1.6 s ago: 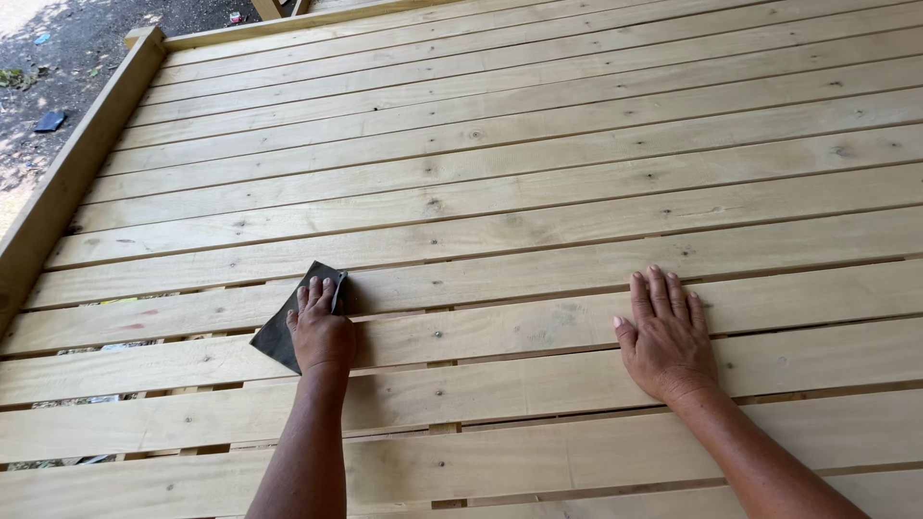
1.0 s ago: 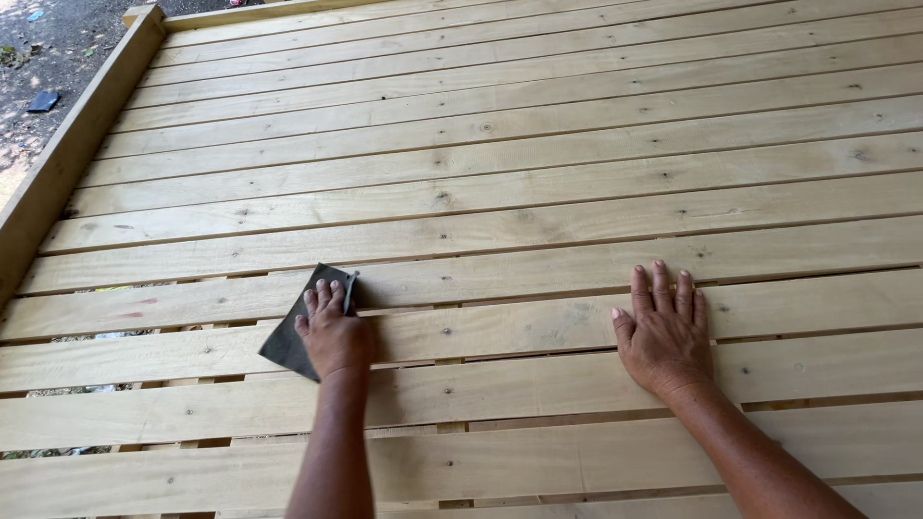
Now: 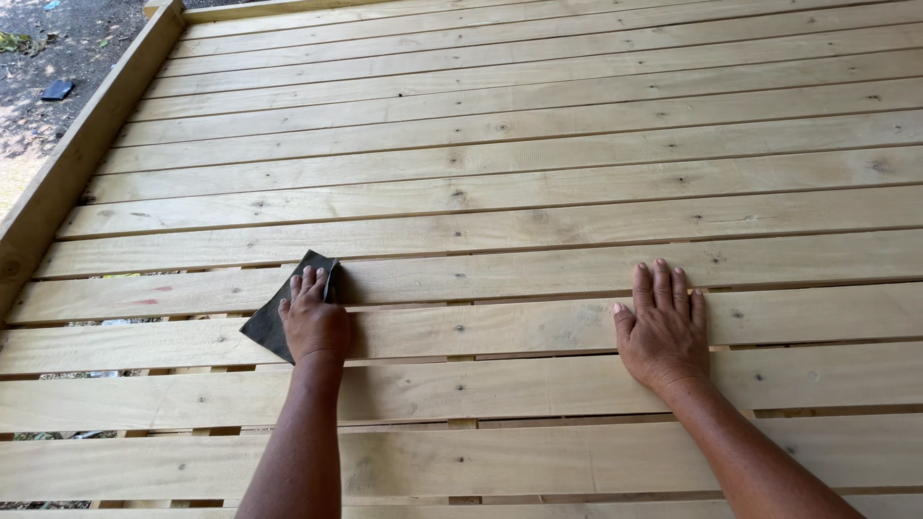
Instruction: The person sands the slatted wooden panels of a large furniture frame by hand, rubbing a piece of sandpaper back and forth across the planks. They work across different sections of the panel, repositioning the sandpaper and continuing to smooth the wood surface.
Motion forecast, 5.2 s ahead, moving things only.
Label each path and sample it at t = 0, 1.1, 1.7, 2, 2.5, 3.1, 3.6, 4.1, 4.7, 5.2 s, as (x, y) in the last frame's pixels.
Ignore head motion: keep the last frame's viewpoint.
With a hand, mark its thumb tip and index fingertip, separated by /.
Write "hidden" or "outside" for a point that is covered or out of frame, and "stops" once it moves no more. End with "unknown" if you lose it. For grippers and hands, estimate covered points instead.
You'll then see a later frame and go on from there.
dark gray sandpaper sheet: (291, 307) (394, 263) (396, 258) (444, 255) (380, 271) (426, 254) (455, 247) (515, 256) (515, 250) (515, 248)
left hand: (336, 286)/(324, 264) (426, 267)/(424, 228) (431, 261)/(428, 225) (477, 257)/(470, 222) (416, 266)/(406, 229) (461, 246)/(449, 209) (491, 244)/(479, 210) (541, 258)/(536, 221) (543, 258)/(544, 225) (544, 255)/(545, 220)
right hand: (618, 304)/(647, 261) (606, 297)/(621, 258) (601, 298)/(617, 257) (596, 299)/(612, 258) (597, 299)/(611, 256) (588, 298)/(594, 256) (598, 292)/(612, 250) (598, 294)/(609, 252) (595, 291)/(604, 249) (587, 283)/(596, 242)

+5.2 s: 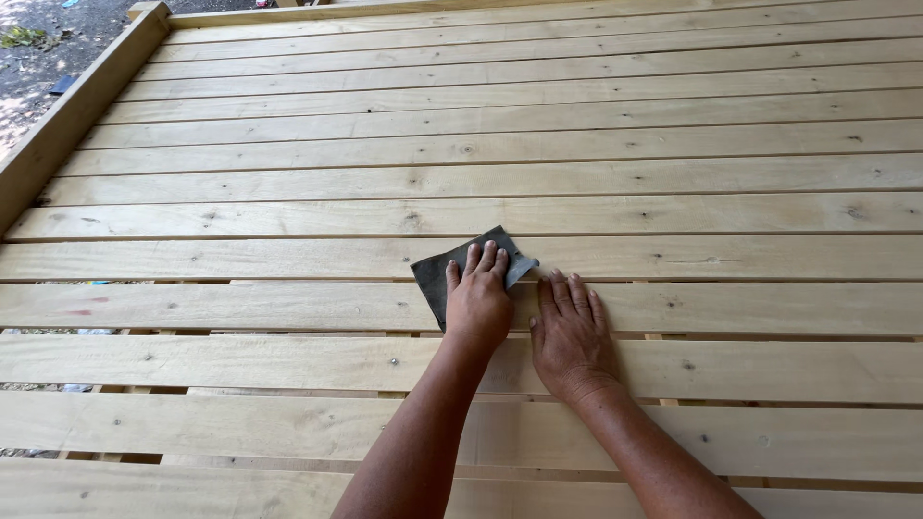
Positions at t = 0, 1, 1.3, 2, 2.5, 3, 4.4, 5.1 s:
dark gray sandpaper sheet: (467, 277) (570, 251) (414, 259) (376, 230) (512, 269) (466, 296) (336, 331) (324, 355)
left hand: (497, 286)/(501, 249) (599, 263)/(599, 234) (443, 274)/(448, 233) (406, 225)/(406, 191) (537, 279)/(545, 246) (489, 302)/(494, 263) (362, 342)/(375, 298) (352, 379)/(361, 326)
right hand: (535, 321)/(548, 277) (585, 291)/(613, 256) (591, 300)/(607, 272) (570, 307)/(585, 270) (573, 310)/(584, 274) (572, 306)/(583, 270) (506, 326)/(515, 288) (534, 330)/(544, 291)

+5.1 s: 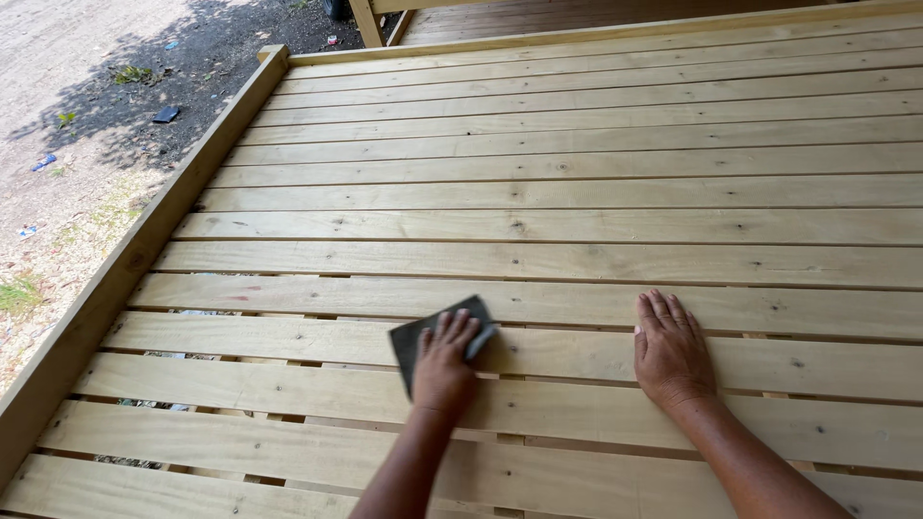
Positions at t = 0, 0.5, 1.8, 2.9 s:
dark gray sandpaper sheet: (441, 345) (480, 344) (710, 346) (676, 331)
left hand: (466, 367)/(473, 321) (513, 352)/(504, 312) (767, 351)/(746, 307) (717, 330)/(696, 277)
right hand: (637, 329)/(645, 294) (593, 335)/(597, 298) outside outside

